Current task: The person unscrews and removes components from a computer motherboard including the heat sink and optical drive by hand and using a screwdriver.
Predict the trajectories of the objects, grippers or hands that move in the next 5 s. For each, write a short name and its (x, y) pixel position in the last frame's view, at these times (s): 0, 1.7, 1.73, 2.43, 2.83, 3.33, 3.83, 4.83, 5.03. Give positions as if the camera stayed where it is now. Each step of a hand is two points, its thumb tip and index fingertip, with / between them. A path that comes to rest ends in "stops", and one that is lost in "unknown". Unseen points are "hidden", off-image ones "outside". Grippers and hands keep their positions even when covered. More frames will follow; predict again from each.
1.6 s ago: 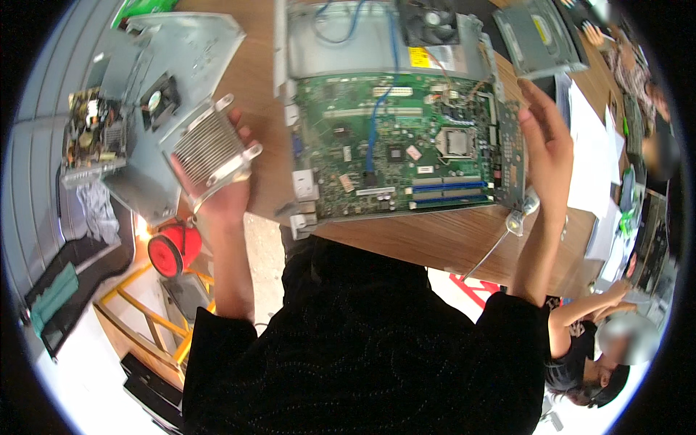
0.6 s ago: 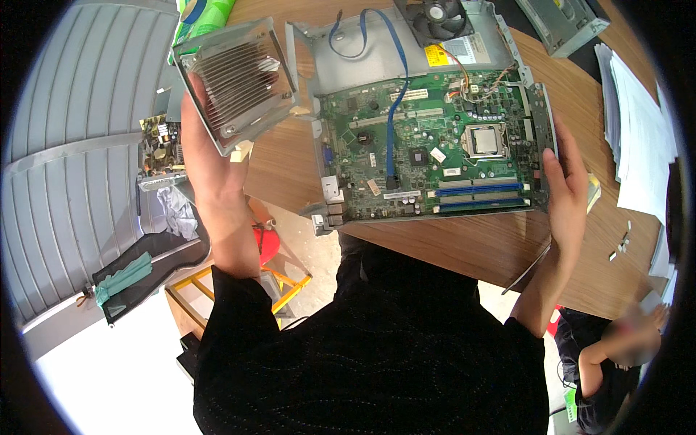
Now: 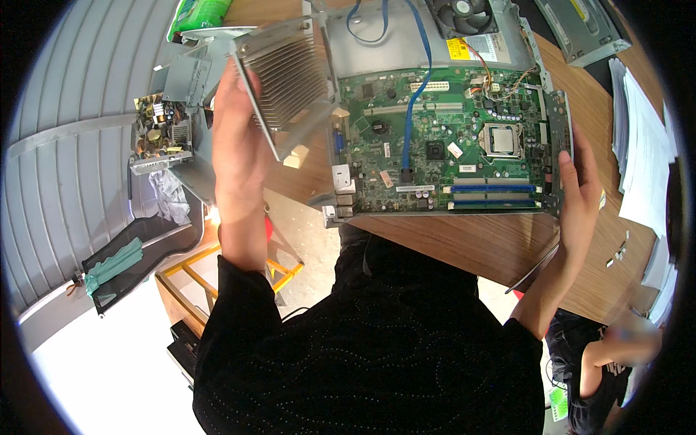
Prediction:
finned metal heat sink: (287, 83) (358, 229) (360, 229) (452, 192) (493, 157) (502, 133) (498, 137) (487, 126) (485, 130)
left hand: (243, 78)/(268, 45) (321, 274)/(344, 164) (323, 270)/(345, 162) (417, 219)/(417, 145) (458, 154)/(463, 127) (482, 115)/(478, 118) (478, 123)/(473, 122) (467, 111)/(464, 107) (466, 114)/(464, 112)
right hand: (567, 152)/(571, 127) (394, 273)/(400, 197) (397, 269)/(402, 196) (498, 222)/(501, 174) (524, 200)/(532, 169) (528, 204)/(537, 173) (519, 211)/(522, 181) (519, 205)/(520, 174) (516, 207)/(519, 177)

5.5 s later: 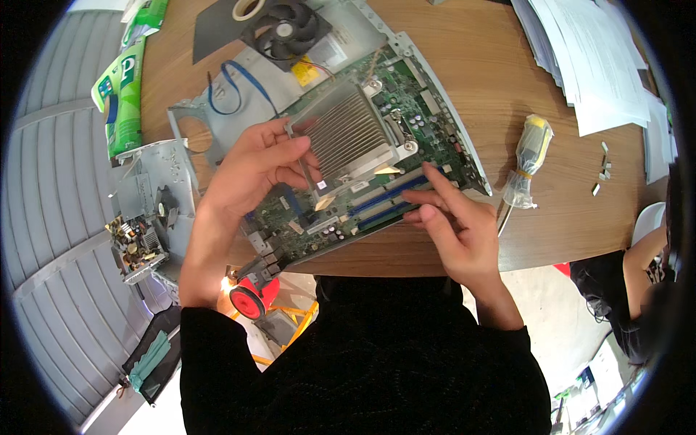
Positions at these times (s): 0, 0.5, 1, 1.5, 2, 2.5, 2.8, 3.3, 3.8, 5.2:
finned metal heat sink: (345, 134) (303, 228) (300, 283) (314, 323) (319, 315) (315, 314) (325, 319) (303, 335) (210, 236) (261, 206)
screwdriver with plastic-wrapped yellow and gray handle: (523, 174) (523, 174) (523, 174) (523, 174) (523, 174) (523, 174) (523, 174) hidden (582, 170) (457, 198)
left hand: (304, 139)/(318, 132) (238, 225)/(272, 186) (252, 267)/(285, 223) (283, 334)/(266, 238) (304, 296)/(312, 255) (295, 285)/(303, 263) (314, 289)/(328, 269) (297, 335)/(281, 315) (198, 265)/(179, 242) (292, 231)/(284, 196)
right hand: (424, 209)/(425, 167) (370, 218)/(364, 153) (317, 244)/(313, 225) (326, 269)/(327, 260) (326, 270)/(328, 262) (381, 241)/(387, 223) (544, 129)/(560, 125) unknown

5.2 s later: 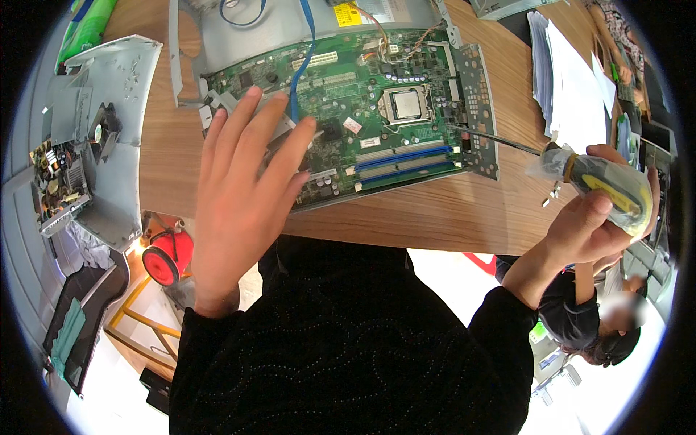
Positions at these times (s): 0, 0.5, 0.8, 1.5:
screwdriver with plastic-wrapped yellow and gray handle: (565, 166) (583, 186) (603, 268) (591, 216)
left hand: (290, 174)/(310, 126) (383, 195)/(419, 156) (441, 132)/(463, 103) (489, 131)/(499, 118)
right hand: (599, 189)/(644, 158) (595, 157)/(638, 154) (595, 128)/(627, 133) (574, 133)/(635, 135)

